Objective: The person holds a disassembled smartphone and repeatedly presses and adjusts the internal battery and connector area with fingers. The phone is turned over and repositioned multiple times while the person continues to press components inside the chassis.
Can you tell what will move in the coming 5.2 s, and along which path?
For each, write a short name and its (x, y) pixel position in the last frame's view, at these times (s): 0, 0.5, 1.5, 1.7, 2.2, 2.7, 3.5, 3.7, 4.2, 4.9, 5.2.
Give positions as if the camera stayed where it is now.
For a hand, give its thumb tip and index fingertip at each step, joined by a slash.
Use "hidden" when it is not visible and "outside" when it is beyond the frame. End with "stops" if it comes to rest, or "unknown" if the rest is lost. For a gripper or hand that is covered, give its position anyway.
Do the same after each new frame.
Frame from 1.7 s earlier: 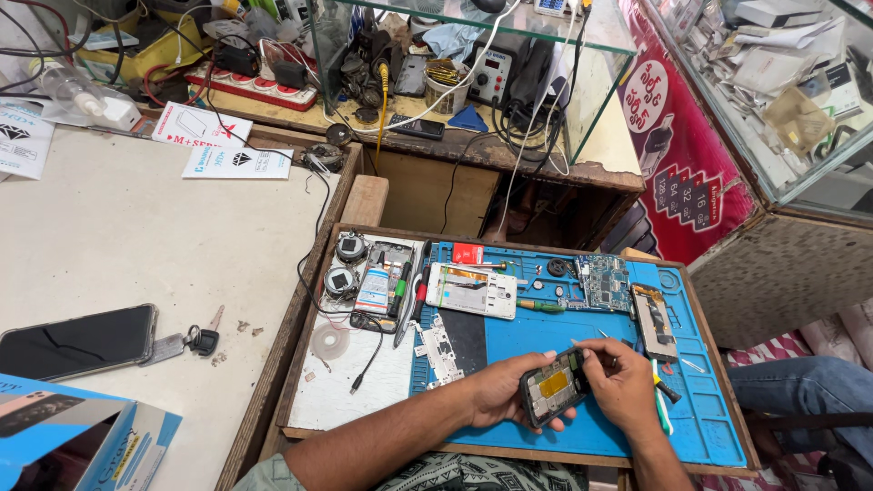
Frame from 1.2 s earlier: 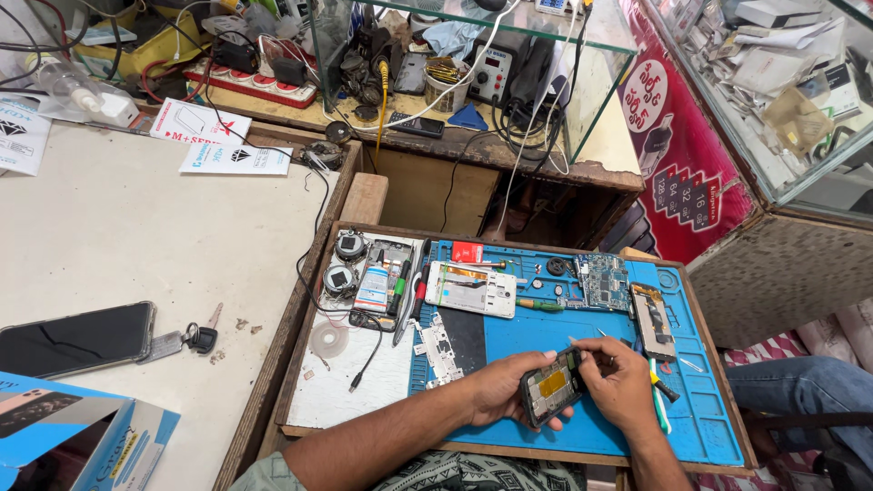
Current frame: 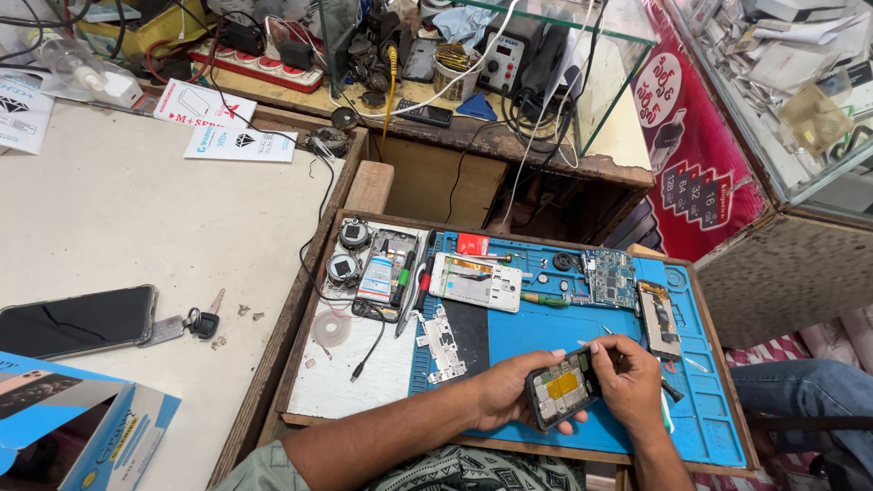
black disassembled smartphone with yellow tape: (563, 387) (564, 388) (558, 385) (559, 385) (559, 385) (560, 385) (561, 383) (560, 384) (561, 371) (564, 355) (561, 357)
left hand: (558, 349)/(585, 381) (559, 350)/(585, 381) (553, 345)/(580, 373) (555, 346)/(580, 374) (558, 350)/(577, 374) (560, 350)/(580, 383) (560, 349)/(580, 376) (561, 350)/(580, 374) (570, 367)/(580, 346) (564, 389)/(563, 325) (562, 390)/(563, 325)

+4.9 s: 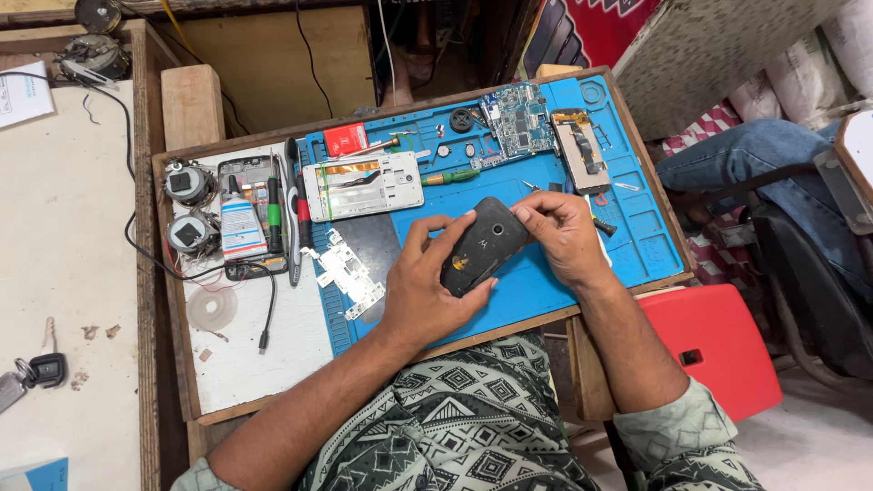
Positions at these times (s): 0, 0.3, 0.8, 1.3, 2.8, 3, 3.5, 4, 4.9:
black disassembled smartphone with yellow tape: (484, 245) (482, 247) (480, 249) (479, 250) (439, 245) (442, 247) (442, 249) (446, 248) (439, 230)
left hand: (490, 285)/(471, 216) (489, 285)/(472, 216) (488, 288)/(471, 218) (491, 291)/(470, 219) (365, 224)/(467, 222) (360, 224)/(467, 223) (351, 225)/(470, 224) (358, 222)/(471, 222) (396, 219)/(457, 205)
right hand: (523, 212)/(513, 216) (518, 216)/(508, 216) (516, 219)/(505, 219) (516, 216)/(506, 222) (506, 224)/(502, 216) (504, 227)/(500, 219) (502, 229)/(498, 219) (510, 229)/(496, 221) (511, 229)/(498, 220)

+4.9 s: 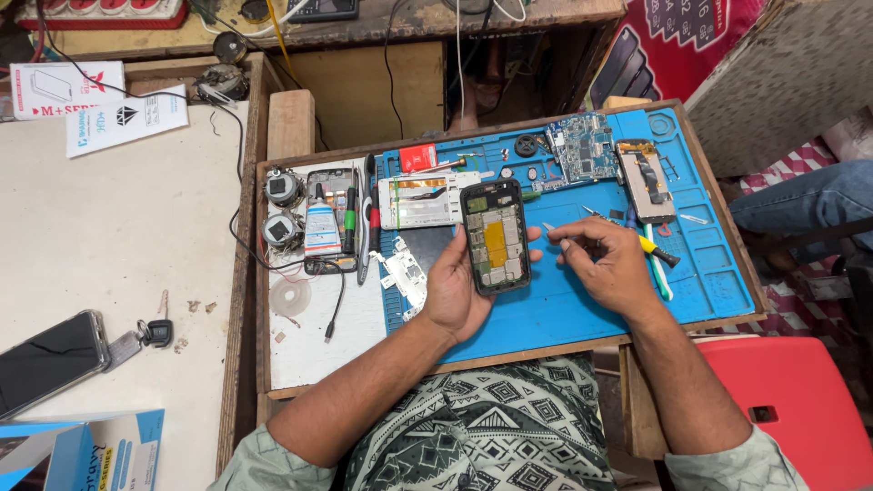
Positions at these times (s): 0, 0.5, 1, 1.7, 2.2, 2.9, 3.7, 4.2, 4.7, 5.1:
black disassembled smartphone with yellow tape: (495, 237) (499, 243) (501, 249) (528, 290) stops
left hand: (456, 225)/(514, 215) (461, 227)/(518, 219) (466, 230)/(522, 222) (509, 250)/(550, 277) (506, 249)/(545, 277) (509, 252)/(543, 274) (513, 260)/(541, 276) (512, 253)/(543, 272) (514, 249)/(547, 269) (513, 246)/(548, 270)
right hand: (565, 243)/(552, 233) (565, 247)/(553, 238) (565, 248)/(555, 238) (555, 251)/(550, 244) (559, 252)/(552, 245) (556, 252)/(553, 249) (555, 254)/(552, 256) (556, 250)/(548, 246) stops

